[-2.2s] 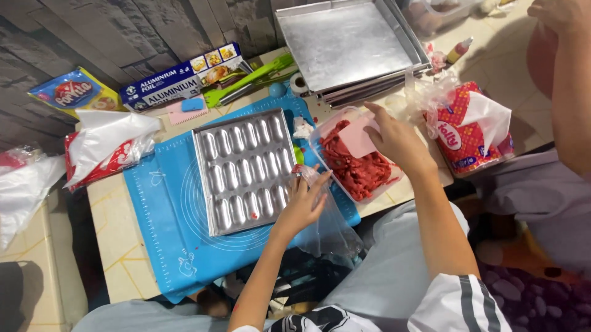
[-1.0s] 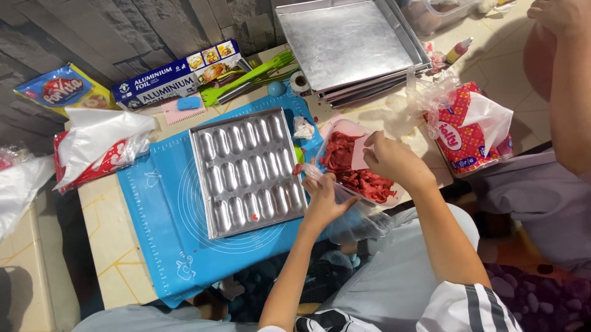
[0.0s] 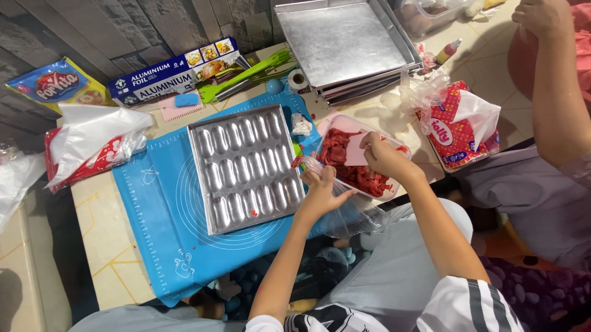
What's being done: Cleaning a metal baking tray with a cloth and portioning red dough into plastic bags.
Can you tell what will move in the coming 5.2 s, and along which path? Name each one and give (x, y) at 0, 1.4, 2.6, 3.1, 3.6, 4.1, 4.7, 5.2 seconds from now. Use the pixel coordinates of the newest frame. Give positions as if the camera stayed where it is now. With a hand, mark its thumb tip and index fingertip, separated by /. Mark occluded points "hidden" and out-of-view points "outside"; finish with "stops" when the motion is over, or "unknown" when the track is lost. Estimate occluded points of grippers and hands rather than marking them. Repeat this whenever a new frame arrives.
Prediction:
clear plastic piping bag: (344, 207) (311, 203) (252, 252) (252, 238) (239, 216) (248, 218) (245, 223) (243, 235)
left hand: (356, 195)/(333, 179) (291, 179)/(282, 157) (242, 305)/(244, 242) (240, 260)/(234, 233) (248, 247)/(251, 242) (211, 246)/(212, 238) (222, 241)/(224, 237) (214, 237)/(226, 231)
right hand: (368, 155)/(364, 148) (366, 129)/(365, 119) (272, 226)/(272, 227) (270, 225)/(266, 222) (255, 243)/(244, 216) (274, 191)/(268, 192) (275, 186)/(269, 191) (258, 239)/(256, 234)

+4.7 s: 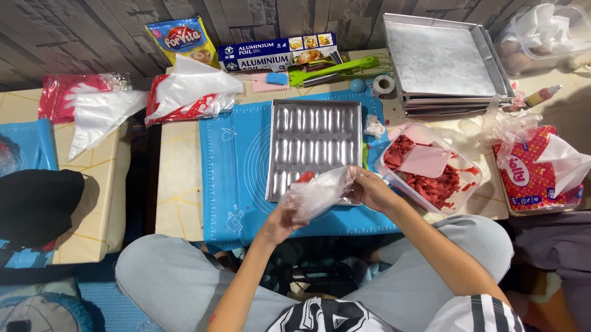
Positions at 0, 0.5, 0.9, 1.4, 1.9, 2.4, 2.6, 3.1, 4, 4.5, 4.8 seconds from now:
clear plastic piping bag: (316, 194) (310, 205) (318, 198) (321, 199) (316, 201) (311, 192) (302, 185) (305, 189) stops
pink dough scraper: (425, 160) (425, 160) (425, 160) (425, 160) (425, 160) (425, 160) (425, 160) (425, 165) (425, 160) (425, 153) (441, 168)
left hand: (294, 202)/(296, 199) (285, 197)/(295, 196) (305, 203)/(303, 192) (312, 213)/(314, 202) (302, 204)/(304, 213) (272, 193)/(299, 187) (268, 188)/(286, 182) (276, 191)/(294, 183) stops
right hand: (352, 170)/(343, 173) (323, 212)/(321, 208) (339, 187)/(334, 193) (336, 191)/(328, 189) (327, 200)/(324, 201) (333, 200)/(328, 186) (350, 191)/(341, 171) (456, 162)/(454, 170) (443, 158)/(448, 160) (456, 154)/(455, 153) (456, 168)/(468, 169)

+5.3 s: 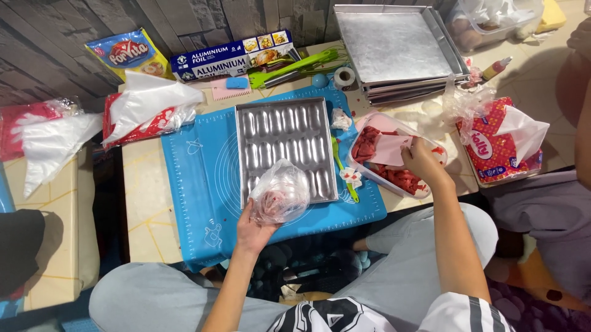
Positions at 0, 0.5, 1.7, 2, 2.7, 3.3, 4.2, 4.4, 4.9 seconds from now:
clear plastic piping bag: (280, 194) (279, 194) (279, 191) (278, 191) (277, 190) (314, 183) (307, 188) (307, 186) (297, 186)
pink dough scraper: (391, 149) (387, 149) (378, 154) (383, 151) (409, 138) (356, 152) (336, 167) (333, 167) (311, 177)
left hand: (250, 198)/(268, 191) (248, 199)/(267, 191) (249, 196)/(266, 188) (249, 197)/(266, 188) (246, 194)/(265, 187) (287, 179)/(304, 175) (278, 182)/(300, 179) (281, 183)/(304, 180) (273, 182)/(297, 180)
right hand: (405, 151)/(414, 149) (406, 143)/(403, 145) (389, 149)/(399, 152) (391, 141)/(393, 145) (430, 124)/(423, 127) (375, 140)/(367, 131) (352, 168)/(344, 160) (350, 170)/(340, 165) (340, 180)/(318, 186)

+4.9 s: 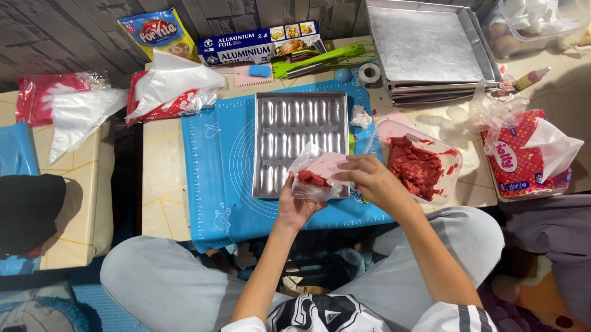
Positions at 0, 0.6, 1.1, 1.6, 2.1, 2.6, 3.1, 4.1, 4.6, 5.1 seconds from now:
pink dough scraper: (328, 169) (440, 140) (428, 142) (424, 140) (419, 139) (416, 140) (418, 147) (417, 150) (411, 151) (410, 146)
left hand: (289, 170)/(313, 171) (281, 171)/(297, 166) (283, 174)/(299, 174) stops
right hand: (358, 175)/(335, 178) (458, 138)/(468, 130) (440, 140)/(452, 122) (437, 141)/(449, 111) (429, 139)/(440, 110) (425, 139)/(435, 111) (428, 149)/(437, 125) (426, 154)/(443, 133) (420, 156)/(437, 130) (419, 149)/(433, 123)

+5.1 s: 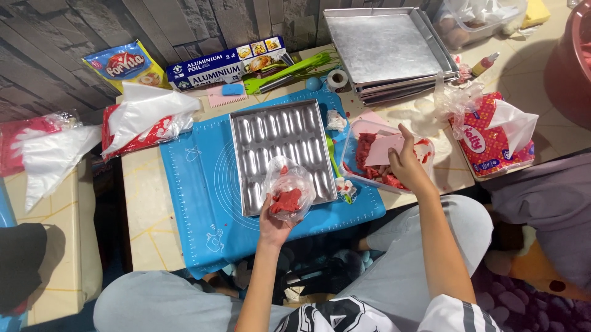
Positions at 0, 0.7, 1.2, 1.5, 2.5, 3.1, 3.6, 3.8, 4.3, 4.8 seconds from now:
clear plastic piping bag: (288, 191) (285, 193) (291, 194) (289, 195) (269, 195) (269, 193) (271, 196) (273, 197) (297, 206) (299, 203)
pink dough scraper: (384, 149) (379, 144) (314, 181) (321, 193) (331, 173) (355, 167) (371, 137) (383, 140) (396, 142) (396, 142)
clear plastic tub of red dough: (386, 156) (386, 156) (386, 156) (386, 156) (386, 156) (387, 160) (398, 151) (410, 146) stops
left hand: (266, 193)/(285, 192) (264, 195)/(285, 194) (268, 196)/(291, 193) (268, 197)/(289, 194) (237, 198)/(261, 193) (245, 202)/(261, 188) (240, 199)/(264, 191) (243, 199)/(266, 192) (270, 197)/(293, 195) (284, 199)/(287, 194)
right hand: (392, 150)/(401, 124) (398, 147)/(398, 128) (341, 180)/(332, 172) (330, 196)/(316, 188) (365, 173)/(346, 170) (381, 184)/(376, 161) (372, 160)/(370, 154) (378, 150)/(382, 127) (319, 198)/(319, 196) (324, 186)/(324, 183)

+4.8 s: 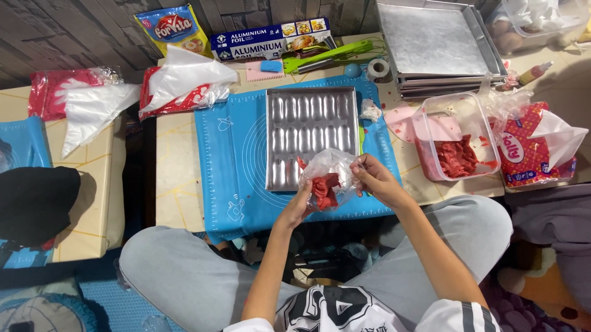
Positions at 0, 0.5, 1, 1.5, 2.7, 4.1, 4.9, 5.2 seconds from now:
clear plastic piping bag: (327, 182) (332, 173) (315, 129) (313, 113) (300, 195) (318, 191) (324, 194) (326, 199)
left hand: (316, 174)/(315, 172) (298, 172)/(310, 156) (270, 104)/(290, 97) (268, 87)/(290, 87) (292, 174)/(284, 156) (315, 201)/(316, 186) (322, 190)/(324, 187) (326, 191)/(319, 203)
right hand: (355, 168)/(354, 166) (378, 158)/(376, 145) (364, 123)/(358, 97) (368, 83)/(364, 62) (354, 173)/(342, 159) (325, 188)/(325, 166) (326, 178)/(319, 177) (343, 166)/(331, 169)

